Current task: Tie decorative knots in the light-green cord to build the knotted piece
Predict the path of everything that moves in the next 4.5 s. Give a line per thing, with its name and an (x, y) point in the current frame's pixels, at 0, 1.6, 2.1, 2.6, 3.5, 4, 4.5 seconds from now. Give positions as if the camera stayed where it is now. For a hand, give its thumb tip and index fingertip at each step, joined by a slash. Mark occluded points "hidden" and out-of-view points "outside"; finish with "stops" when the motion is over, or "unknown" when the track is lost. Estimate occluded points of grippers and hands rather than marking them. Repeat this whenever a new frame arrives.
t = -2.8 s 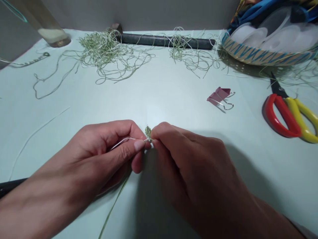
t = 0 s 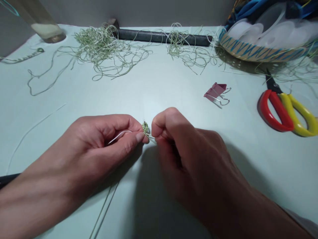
light-green knotted cord piece: (146, 129) (145, 130) (146, 129) (145, 129) (133, 156) (131, 162) (132, 157)
left hand: (148, 133)/(137, 153) (148, 134)/(138, 154) (142, 137)/(129, 158) (149, 135)/(138, 155) (86, 206)/(105, 173) outside unknown
right hand: (170, 141)/(154, 141) (167, 151)/(156, 161) unknown

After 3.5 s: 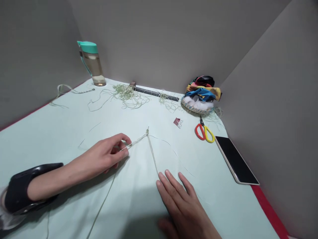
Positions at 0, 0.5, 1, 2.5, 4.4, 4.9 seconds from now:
left hand: (131, 147)/(130, 146) (115, 227)/(139, 195) unknown
right hand: (158, 213)/(154, 184) outside/(159, 207) (159, 185)/(147, 176) unknown

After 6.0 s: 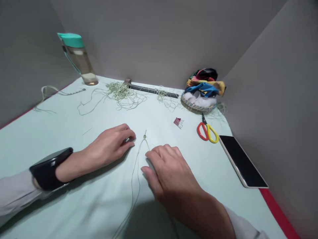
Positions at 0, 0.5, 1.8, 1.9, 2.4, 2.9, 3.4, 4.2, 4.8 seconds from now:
left hand: (134, 141)/(134, 141) (138, 146)/(137, 138) (136, 149)/(146, 151) (135, 150)/(150, 151) (133, 152)/(141, 159) (139, 151)/(142, 159) (138, 152)/(138, 162) (137, 150)/(140, 156) (140, 144)/(139, 152)
right hand: (145, 167)/(146, 167) (141, 161)/(138, 162) (139, 199)/(125, 191) (140, 195)/(127, 193) (142, 174)/(142, 165) (149, 160)/(143, 149) (144, 156)/(138, 156) (145, 152)/(141, 163) (146, 155)/(150, 166)

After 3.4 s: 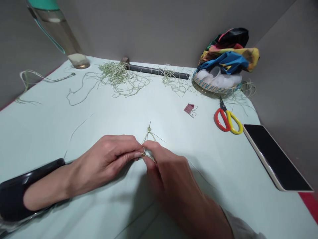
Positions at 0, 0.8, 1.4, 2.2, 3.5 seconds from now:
left hand: (140, 151)/(141, 163) (138, 148)/(143, 155) (142, 140)/(142, 150) (146, 142)/(145, 153) (136, 138)/(138, 135)
right hand: (148, 156)/(140, 154) (149, 151)/(145, 164) (151, 154)/(156, 169) (152, 155)/(158, 171) (160, 166)/(151, 175)

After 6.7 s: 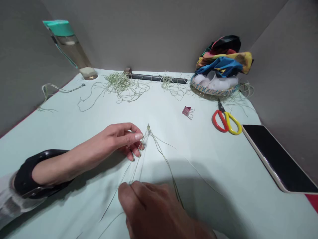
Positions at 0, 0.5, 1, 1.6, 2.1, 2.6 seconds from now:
left hand: (148, 137)/(145, 142) (146, 134)/(147, 138) (146, 134)/(146, 141) (148, 134)/(146, 139) (145, 137)/(143, 141) (145, 133)/(144, 130)

